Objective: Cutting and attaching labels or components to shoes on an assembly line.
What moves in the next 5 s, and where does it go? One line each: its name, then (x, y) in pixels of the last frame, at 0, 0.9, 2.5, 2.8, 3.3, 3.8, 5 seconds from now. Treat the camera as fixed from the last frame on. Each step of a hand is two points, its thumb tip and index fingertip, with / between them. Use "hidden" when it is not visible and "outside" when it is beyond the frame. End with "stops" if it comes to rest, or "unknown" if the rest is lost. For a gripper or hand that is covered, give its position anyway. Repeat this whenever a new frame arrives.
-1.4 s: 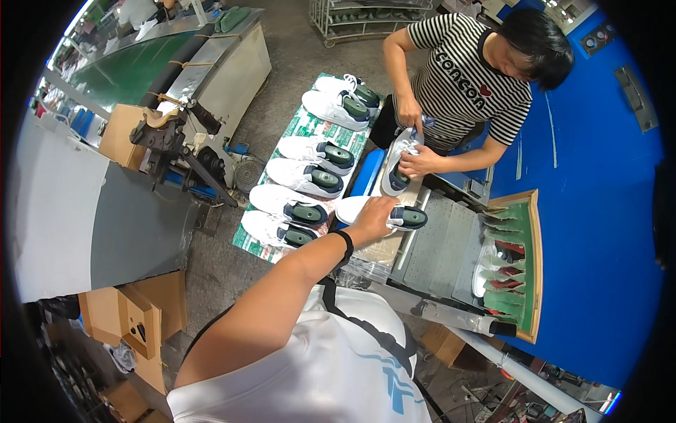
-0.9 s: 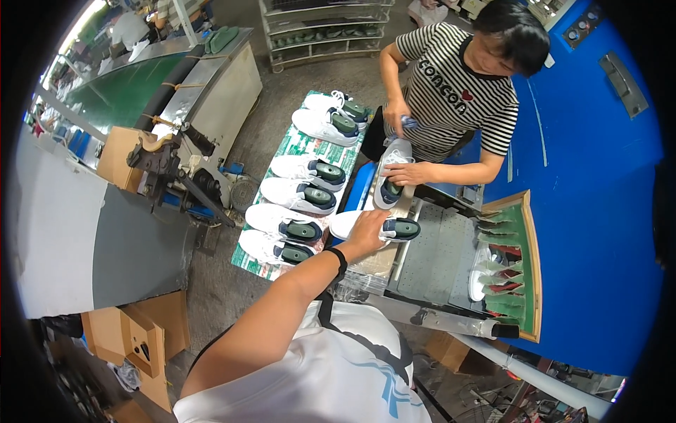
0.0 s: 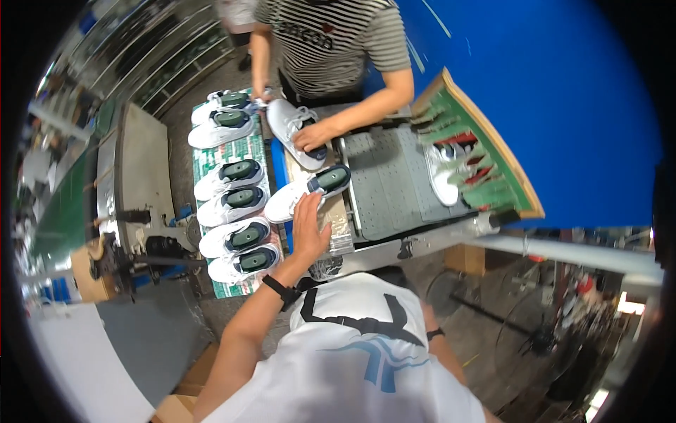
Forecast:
white sneaker with green last: (306, 194) (235, 199) (221, 180) (217, 126) stops
white sneaker with green last: (440, 174) (440, 174) (440, 174) (440, 174) (418, 172) (410, 171) (327, 226)
left hand: (325, 224)/(315, 194) (248, 209)/(237, 179) (212, 186)/(208, 162) (248, 170)/(247, 146) (419, 186)/(392, 164) (401, 166)/(389, 159) (310, 198)/(310, 201)
right hand: (415, 300)/(418, 306) (419, 288)/(421, 297) (413, 290)/(414, 295) (412, 294)/(416, 298) (426, 313)/(426, 317) (453, 311)/(448, 312) (365, 276)/(368, 250)

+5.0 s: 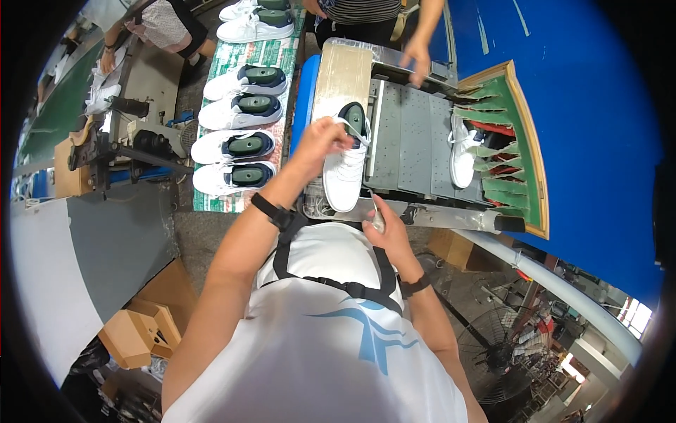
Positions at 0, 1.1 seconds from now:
small white wiping cloth: (378, 220) (341, 210)
left hand: (333, 123)/(332, 126) (355, 139)/(357, 107)
right hand: (364, 225)/(375, 198) (331, 223)/(330, 193)

